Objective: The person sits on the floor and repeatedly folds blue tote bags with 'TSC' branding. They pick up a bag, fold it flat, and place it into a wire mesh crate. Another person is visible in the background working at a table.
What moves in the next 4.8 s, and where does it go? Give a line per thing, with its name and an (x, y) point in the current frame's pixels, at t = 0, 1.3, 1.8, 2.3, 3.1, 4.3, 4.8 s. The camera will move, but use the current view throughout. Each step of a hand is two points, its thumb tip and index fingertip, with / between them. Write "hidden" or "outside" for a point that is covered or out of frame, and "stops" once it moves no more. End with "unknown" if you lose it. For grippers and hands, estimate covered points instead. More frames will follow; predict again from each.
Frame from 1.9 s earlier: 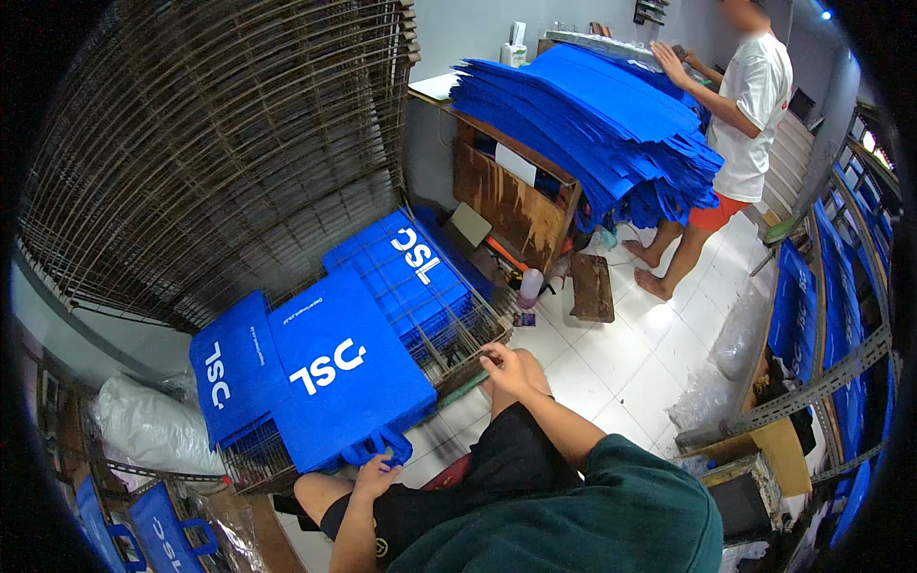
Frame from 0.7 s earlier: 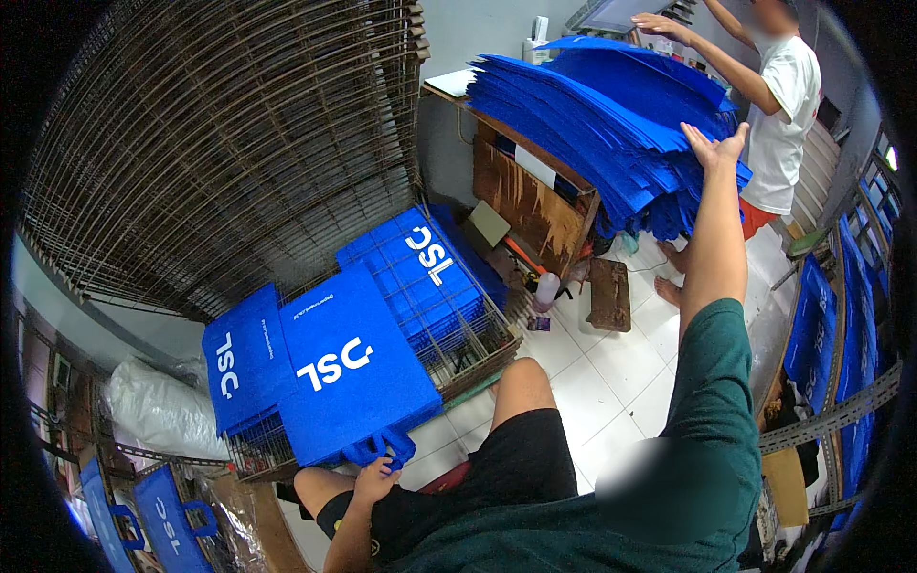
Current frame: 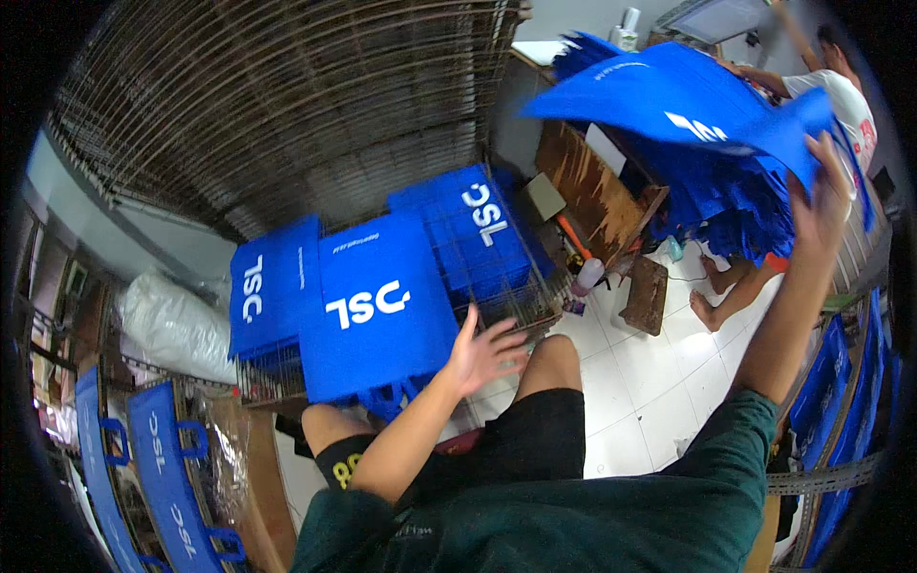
blue tote bag with white logo: (681, 109) (463, 217) (466, 228) (464, 231) (451, 228) stops
wire mesh rack shelf: (308, 107) (308, 107) (308, 107) (308, 107) (336, 149) (366, 294) (369, 291)
left hand: (470, 306)/(516, 323) (387, 283)/(371, 258) (422, 292)/(413, 283) (423, 300)/(417, 299) (266, 127)/(279, 122) (367, 361)/(386, 362) (414, 403)/(428, 396)
right hand: (818, 143)/(815, 128) (592, 193)/(579, 177) (568, 221)/(567, 211) (579, 238)/(580, 229) (567, 315)/(576, 303) (568, 357)/(573, 352) (547, 394)/(552, 370)

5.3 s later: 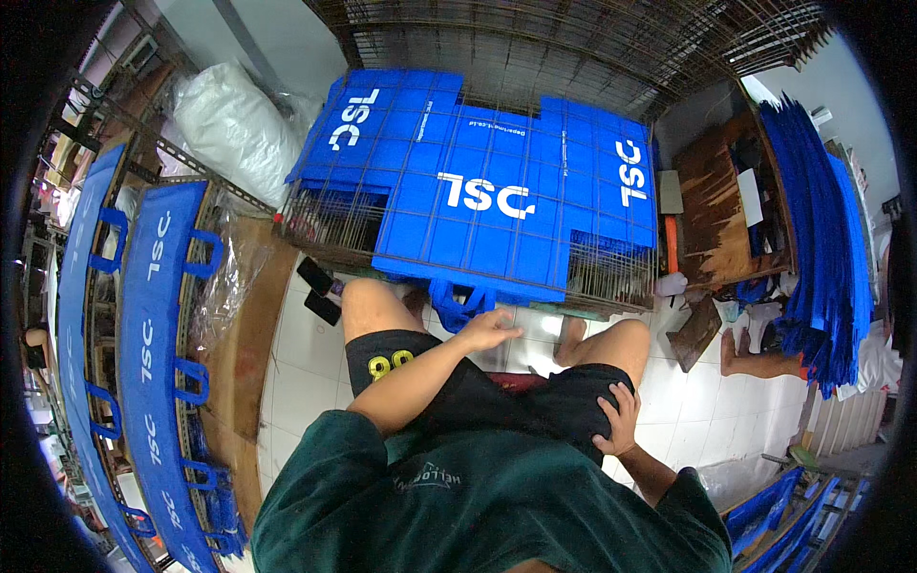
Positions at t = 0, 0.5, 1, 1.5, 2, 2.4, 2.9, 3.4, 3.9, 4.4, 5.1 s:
left hand: (522, 333)/(507, 319) (519, 346)/(506, 330) (513, 368)/(501, 352) stops

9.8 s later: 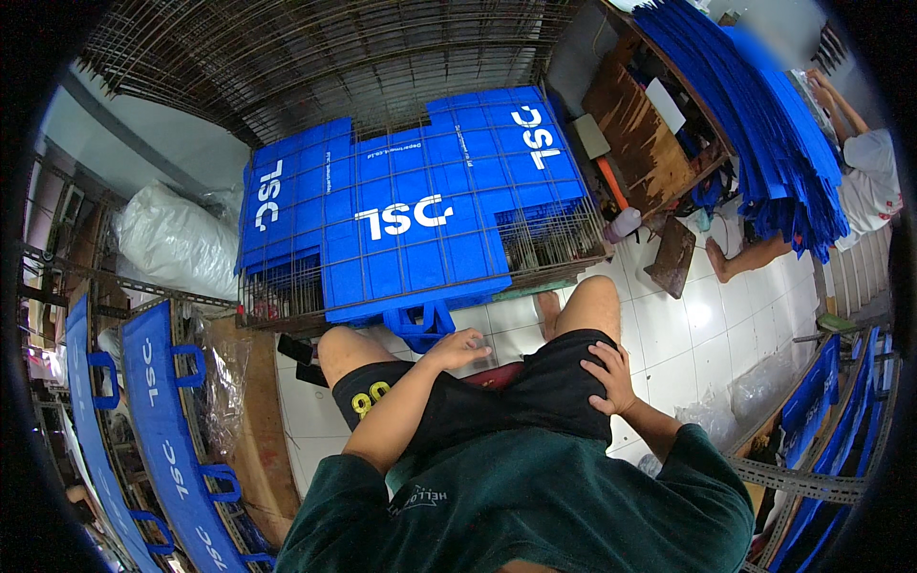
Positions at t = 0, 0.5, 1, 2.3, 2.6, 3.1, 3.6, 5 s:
left hand: (490, 352)/(478, 336) (489, 352)/(479, 337) (490, 352)/(478, 336) (454, 321)/(449, 312) (455, 322)/(449, 313) (450, 325)/(442, 315) (450, 322)/(439, 312) (472, 335)/(458, 320)

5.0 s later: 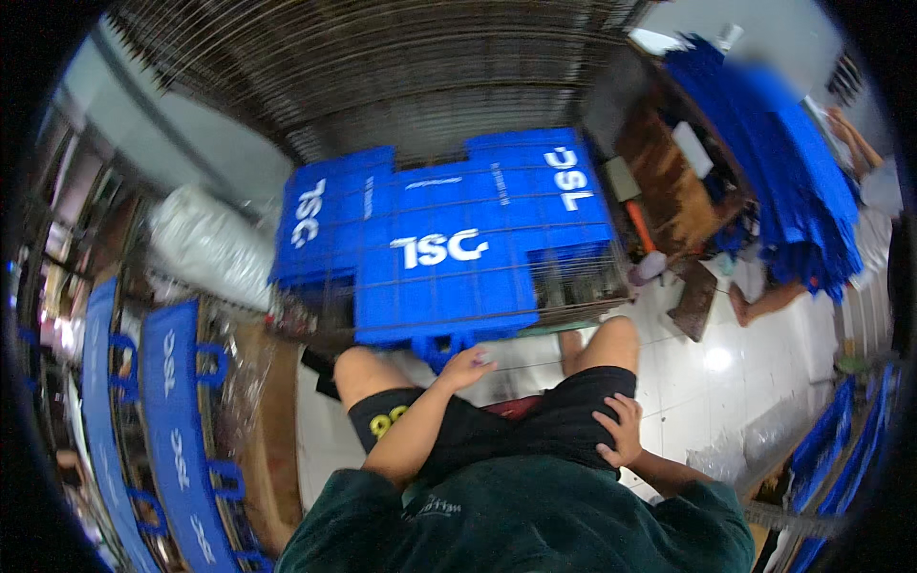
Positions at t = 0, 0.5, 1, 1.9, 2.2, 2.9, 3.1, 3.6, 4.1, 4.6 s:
left hand: (494, 367)/(482, 352) (496, 367)/(485, 352) (506, 372)/(496, 355) (501, 401)/(492, 380) (492, 409)/(483, 386) (486, 378)/(478, 355) (495, 378)/(483, 368) (514, 378)/(498, 376) (516, 377)/(500, 374) (511, 378)/(491, 375)
right hand: (596, 448)/(595, 416) (599, 445)/(598, 414) (594, 451)/(596, 419) (581, 455)/(575, 425) (575, 444)/(566, 418) (583, 444)/(577, 419) (588, 447)/(584, 422) (591, 450)/(586, 425) (586, 449)/(578, 426) (585, 448)/(578, 425)

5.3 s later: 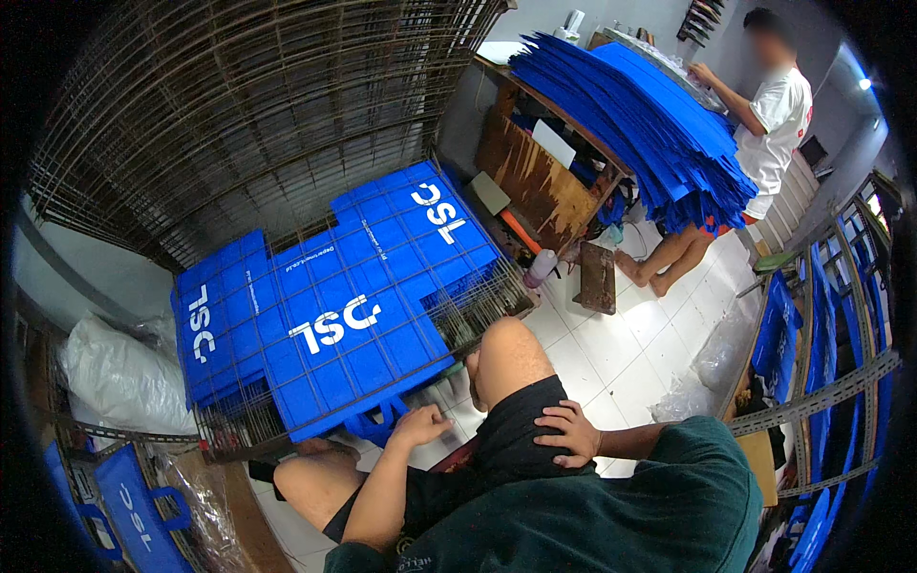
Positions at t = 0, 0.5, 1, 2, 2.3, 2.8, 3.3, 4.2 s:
blue tote bag with white logo: hidden hidden hidden (681, 85) (664, 94) (670, 168) (395, 293) (331, 325)
left hand: (453, 424)/(436, 424) (467, 457)/(452, 434) (479, 463)/(467, 456) (430, 438)/(412, 426) (444, 410)/(427, 397) (660, 149)/(655, 140) (262, 281)/(249, 236) (274, 394)/(267, 381)

